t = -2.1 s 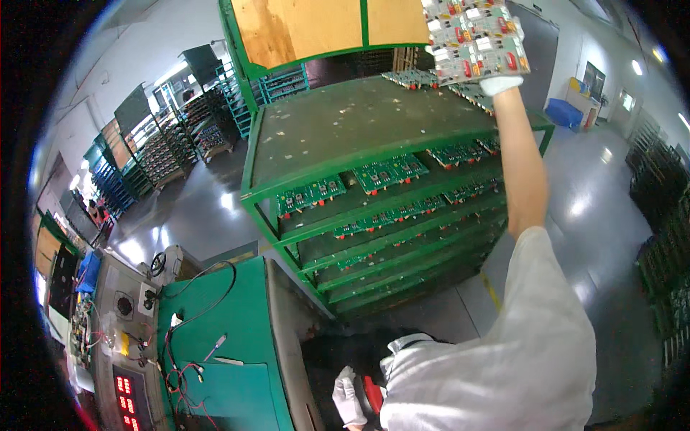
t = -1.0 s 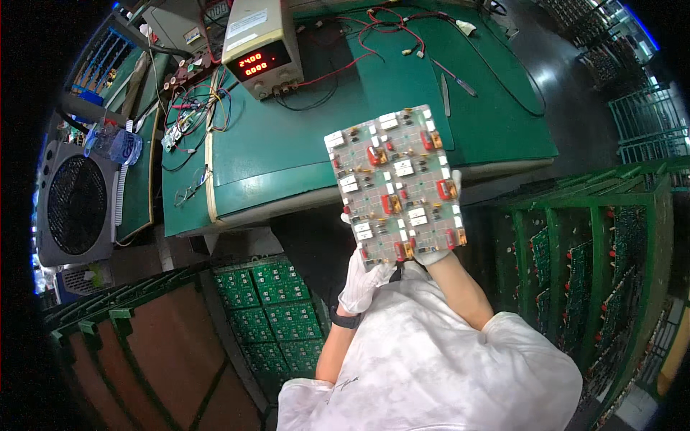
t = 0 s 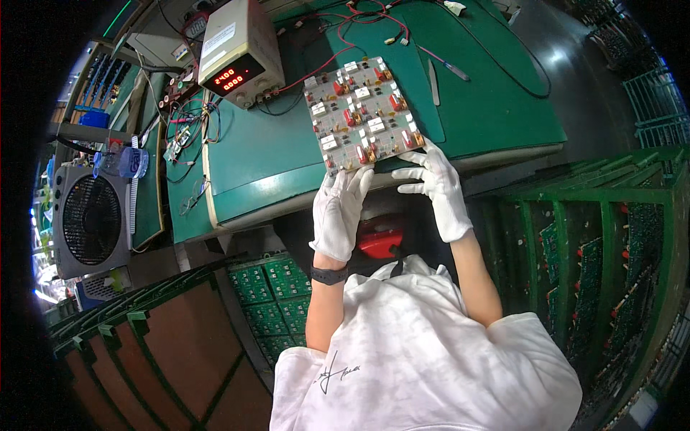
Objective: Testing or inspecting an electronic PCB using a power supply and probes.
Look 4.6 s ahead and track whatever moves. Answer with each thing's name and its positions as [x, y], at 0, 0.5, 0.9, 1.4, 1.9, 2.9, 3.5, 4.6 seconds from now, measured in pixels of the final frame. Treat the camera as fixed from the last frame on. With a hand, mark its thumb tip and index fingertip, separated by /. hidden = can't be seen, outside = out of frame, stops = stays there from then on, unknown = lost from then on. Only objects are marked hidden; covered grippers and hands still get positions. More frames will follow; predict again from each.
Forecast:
red power lead with white connector: [400, 26] [400, 26] [400, 26] [373, 18] [357, 32] [345, 47] [338, 51] [327, 48]
short test plug with red indicator: hidden hidden hidden hidden hidden [385, 32] [385, 32] [416, 44]
left hand: [336, 174]/[343, 157] [301, 165]/[296, 154] [311, 83]/[306, 76] [297, 82]/[288, 58] [297, 104]/[302, 62] [305, 104]/[304, 62] [306, 104]/[306, 62] [296, 86]/[291, 78]
right hand: [434, 151]/[416, 139] [424, 141]/[423, 134] [414, 33]/[429, 34] [377, 25]/[375, 25] [359, 40]/[357, 44] [351, 67]/[352, 63] [349, 73]/[355, 67] [408, 37]/[424, 37]

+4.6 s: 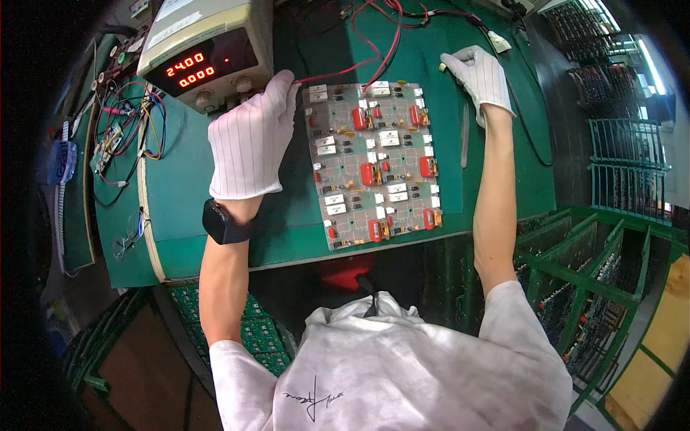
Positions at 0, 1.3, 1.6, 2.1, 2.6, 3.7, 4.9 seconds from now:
short test plug with red indicator: [445, 65] [458, 97] [447, 96] [394, 74] [329, 100] [332, 91] [319, 92]
left hand: [290, 90]/[286, 76] [294, 89]/[288, 85] [294, 104]/[292, 85] [290, 120]/[299, 97] [271, 131]/[296, 88] [290, 117]/[306, 82] [280, 107]/[295, 84]
right hand: [443, 55]/[455, 59] [485, 66]/[454, 66] [481, 94]/[437, 82] [396, 68]/[389, 58] [323, 101]/[329, 85] [316, 99]/[324, 82] [478, 132]/[491, 138]

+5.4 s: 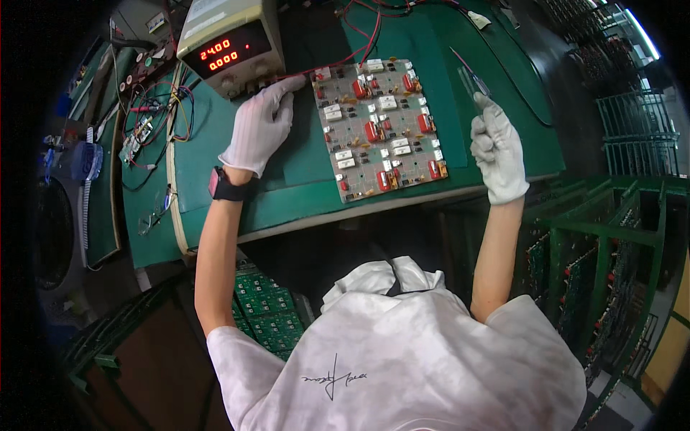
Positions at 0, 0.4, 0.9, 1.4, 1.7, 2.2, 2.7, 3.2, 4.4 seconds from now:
metal tweezers: [469, 86] [407, 132] [423, 129] [379, 101] [379, 100] [378, 102] [378, 100] [380, 107] [382, 106]
right hand: [487, 109]/[476, 101] [420, 134]/[409, 123] [434, 140]/[416, 125] [401, 138]/[394, 127] [396, 136]/[390, 123] [393, 138]/[392, 127] [396, 141]/[390, 120] [394, 137]/[393, 130] [375, 113]/[393, 116]

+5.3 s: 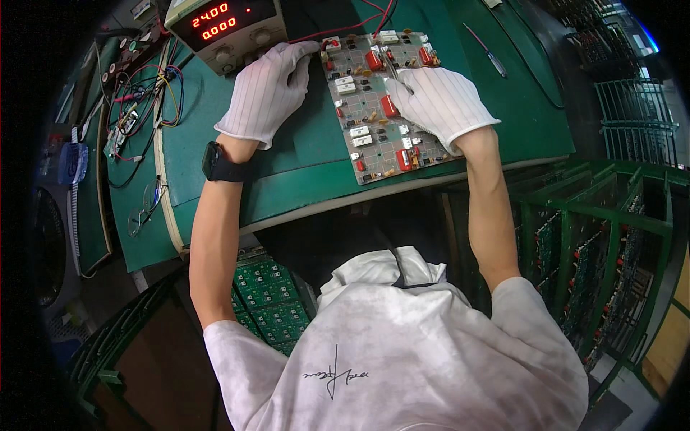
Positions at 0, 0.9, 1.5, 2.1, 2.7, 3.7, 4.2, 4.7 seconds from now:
metal tweezers: [390, 67] [389, 66] [389, 67] [390, 67] [469, 56] [460, 54] [456, 52] [462, 47]
left hand: [304, 61]/[314, 46] [304, 61]/[313, 44] [321, 59]/[313, 45] [325, 58]/[318, 47] [327, 57]/[319, 47] [328, 60]/[318, 49] [304, 66]/[312, 50] [298, 60]/[298, 42]
right hand: [395, 85]/[410, 93] [393, 88]/[411, 88] [395, 92]/[407, 90] [396, 93]/[408, 88] [465, 57]/[478, 72] [382, 37]/[385, 31] [457, 70]/[473, 80] [456, 54]/[471, 67]

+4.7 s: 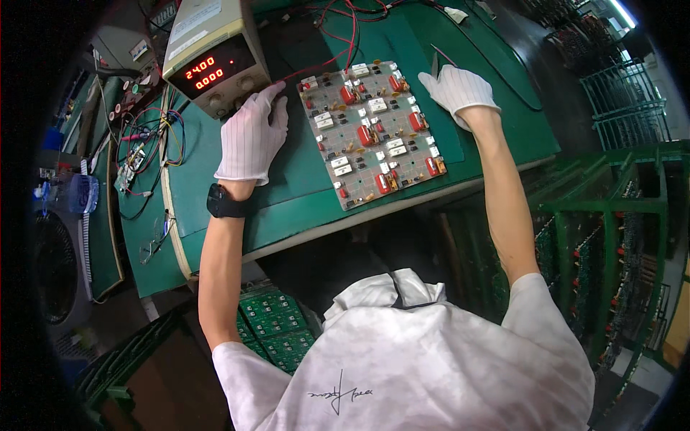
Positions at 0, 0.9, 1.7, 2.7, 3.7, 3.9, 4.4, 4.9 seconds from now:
red power lead with white connector: [354, 45] [354, 45] [354, 45] [356, 46] [352, 51] [367, 29] [402, 36] [402, 39]
metal tweezers: [434, 67] [385, 96] [364, 103] hidden hidden hidden [441, 83] [441, 83]
left hand: [283, 100]/[281, 84] [290, 101]/[281, 76] [288, 100]/[280, 77] [308, 111]/[293, 88] [309, 123]/[304, 80] [305, 123]/[300, 81] stops
right hand: [429, 75]/[446, 85] [411, 118]/[405, 110] [377, 121]/[396, 123] [361, 62]/[365, 52] [346, 77]/[350, 72] [354, 54]/[356, 53] [390, 58]/[401, 54] [389, 66]/[399, 60]

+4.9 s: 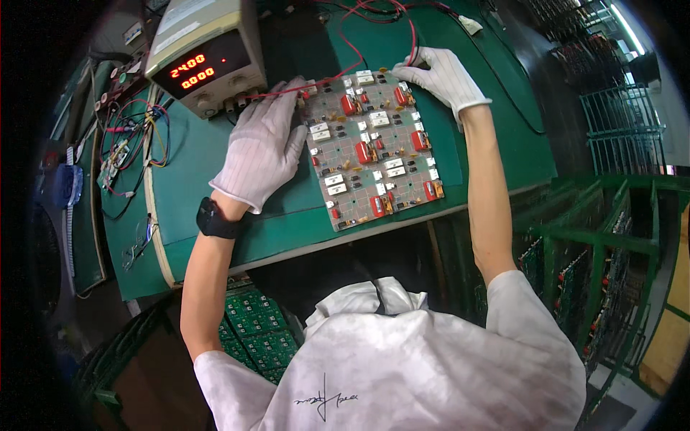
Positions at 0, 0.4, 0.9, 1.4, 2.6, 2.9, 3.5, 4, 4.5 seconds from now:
short test plug with red indicator: [307, 92] [307, 92] [315, 75] [404, 84] [371, 81] stops
metal tweezers: [459, 115] [459, 115] [459, 115] [459, 115] [459, 115] [459, 115] [477, 109] [452, 129] [441, 128]
right hand: [395, 74]/[406, 68] [331, 92]/[337, 84] [303, 82]/[313, 72] [399, 88]/[407, 78] [376, 92]/[374, 80] [446, 105]/[467, 111] [464, 109]/[474, 117] [433, 129]/[449, 132] [429, 131]/[444, 133]

